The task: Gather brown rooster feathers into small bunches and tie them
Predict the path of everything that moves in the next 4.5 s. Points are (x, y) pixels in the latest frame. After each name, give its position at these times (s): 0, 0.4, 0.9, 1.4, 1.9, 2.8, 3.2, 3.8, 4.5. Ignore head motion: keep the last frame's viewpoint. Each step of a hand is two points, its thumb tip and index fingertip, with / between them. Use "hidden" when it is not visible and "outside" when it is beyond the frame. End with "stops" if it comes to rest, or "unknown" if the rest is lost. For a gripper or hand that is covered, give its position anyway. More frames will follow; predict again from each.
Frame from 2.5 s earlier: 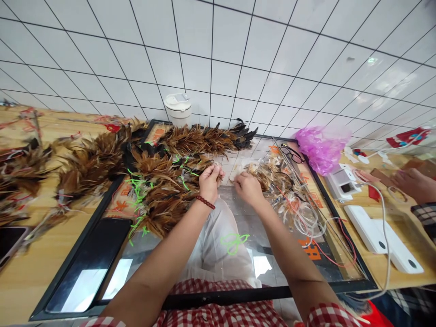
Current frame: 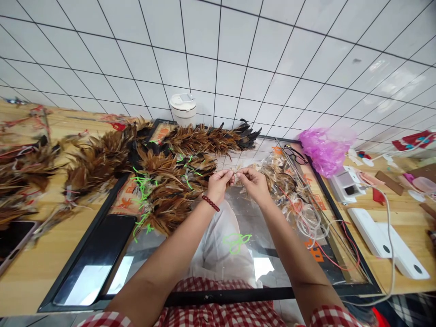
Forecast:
left hand: (236, 172)/(234, 175) (240, 175)/(238, 179) (241, 178)/(240, 183) (245, 179)/(242, 183) (228, 167)/(227, 169) (233, 170)/(230, 171) (238, 174)/(236, 176) (242, 177)/(241, 179) (241, 177)/(239, 180)
right hand: (237, 174)/(237, 175) (241, 173)/(239, 174) (239, 179)/(235, 176) (242, 172)/(242, 177) (247, 176)/(242, 175) (233, 181)/(234, 181) (243, 171)/(243, 175) (239, 174)/(241, 174) (242, 169)/(240, 171)

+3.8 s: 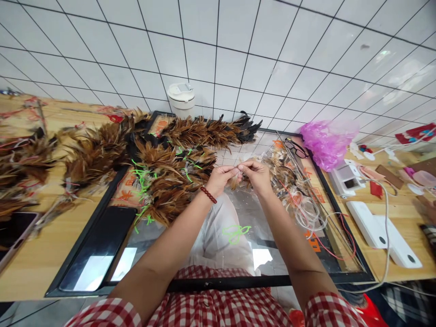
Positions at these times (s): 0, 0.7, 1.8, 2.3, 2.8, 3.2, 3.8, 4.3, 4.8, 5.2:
small bunch of brown feathers: (236, 177) (236, 175) (228, 171) (232, 173) (235, 172) (237, 175) (222, 168) (222, 169) (229, 170) (227, 171)
left hand: (241, 170)/(240, 172) (240, 170)/(238, 173) (231, 161)/(228, 163) (236, 166)/(235, 168) (238, 167)/(236, 172) (240, 168)/(239, 174) (224, 157)/(224, 161) (225, 157)/(224, 161) (231, 162)/(232, 163) (232, 162)/(232, 165)
right hand: (239, 167)/(240, 167) (242, 162)/(240, 164) (237, 164)/(237, 162) (235, 163)/(236, 166) (238, 162)/(236, 160) (238, 163)/(237, 167) (238, 179)/(237, 180) (234, 181)/(233, 183) (235, 167)/(236, 168) (232, 167)/(232, 168)

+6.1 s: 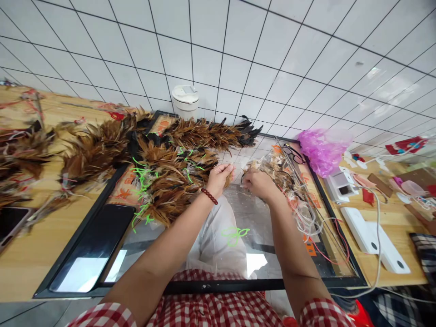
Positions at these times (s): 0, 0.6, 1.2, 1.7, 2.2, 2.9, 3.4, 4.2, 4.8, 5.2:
left hand: (236, 165)/(235, 169) (238, 168)/(236, 169) (233, 163)/(230, 169) (232, 162)/(228, 168) (231, 162)/(227, 168) (237, 167)/(235, 170) (237, 167)/(236, 172) (229, 160)/(228, 167) (223, 158)/(223, 164) (235, 165)/(234, 170)
right hand: (248, 184)/(246, 186) (234, 170)/(243, 169) (252, 185)/(247, 187) (250, 170)/(250, 162) (242, 190)/(237, 193) (235, 167)/(244, 168) (238, 169)/(238, 163) (233, 183)/(230, 179) (232, 184)/(229, 184) (238, 169)/(239, 171)

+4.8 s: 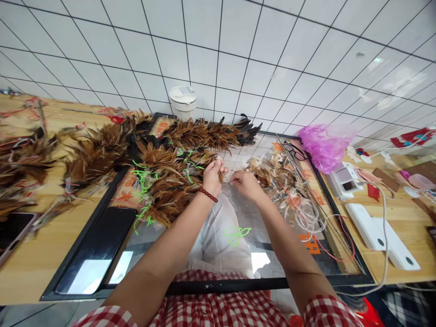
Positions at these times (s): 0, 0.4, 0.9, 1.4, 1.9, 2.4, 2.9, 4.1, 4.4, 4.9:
small bunch of brown feathers: (221, 171) (231, 173) (235, 175) (240, 177) (235, 174) (224, 170) (224, 172) (230, 172) (236, 174) (230, 173)
left hand: (222, 157)/(222, 164) (235, 164)/(234, 168) (240, 167)/(239, 174) (244, 172)/(242, 178) (239, 167)/(239, 173) (224, 159)/(226, 166) (224, 159)/(226, 166) (233, 163)/(232, 169) (240, 168)/(237, 177) (235, 164)/(234, 171)
right hand: (233, 183)/(229, 183) (237, 168)/(239, 170) (239, 166)/(240, 167) (240, 166)/(239, 170) (241, 170)/(233, 163) (240, 173)/(240, 169) (246, 173)/(243, 174) (232, 170)/(234, 172) (237, 171)/(234, 166) (238, 179)/(237, 177)

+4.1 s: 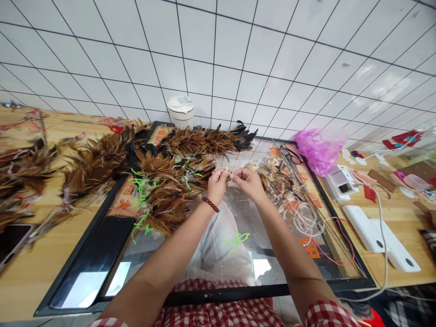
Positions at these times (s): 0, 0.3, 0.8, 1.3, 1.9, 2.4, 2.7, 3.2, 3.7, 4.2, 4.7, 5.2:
left hand: (230, 169)/(230, 175) (237, 174)/(234, 183) (232, 170)/(231, 177) (228, 168)/(228, 175) (233, 170)/(232, 174) (239, 174)/(238, 181) (235, 172)/(235, 179) (225, 168)/(226, 173) (238, 174)/(237, 181) (223, 166)/(224, 172) (228, 167)/(229, 172) (231, 168)/(230, 174)
right hand: (229, 176)/(232, 178) (234, 176)/(231, 172) (236, 185)/(234, 183) (240, 171)/(240, 170) (235, 179)/(229, 179) (238, 173)/(234, 171) (240, 171)/(238, 173) (240, 178)/(237, 178) (240, 174)/(237, 172) (237, 184)/(231, 185) (233, 170)/(235, 175) (228, 175)/(234, 174)

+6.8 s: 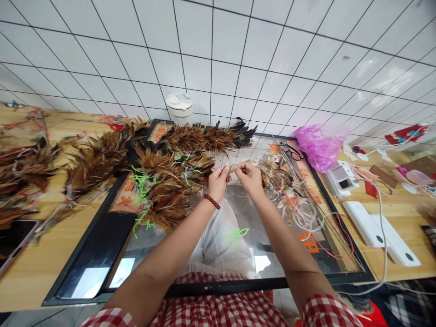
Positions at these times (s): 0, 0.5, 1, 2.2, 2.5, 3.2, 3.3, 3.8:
small bunch of brown feathers: (228, 174) (231, 174) (233, 176) (237, 179) (231, 178) (226, 175) (224, 176) (228, 177)
left hand: (231, 166)/(231, 171) (232, 167)/(232, 175) (234, 168)/(235, 175) (240, 172)/(240, 177) (232, 166)/(231, 172) (226, 162)/(226, 168) (227, 163)/(227, 169) (231, 166)/(231, 171)
right hand: (235, 168)/(234, 170) (232, 171)/(235, 168) (235, 168)/(236, 168) (249, 162)/(246, 163) (251, 181)/(248, 177) (248, 180)/(241, 175) (246, 181)/(241, 181) (255, 169)/(250, 157)

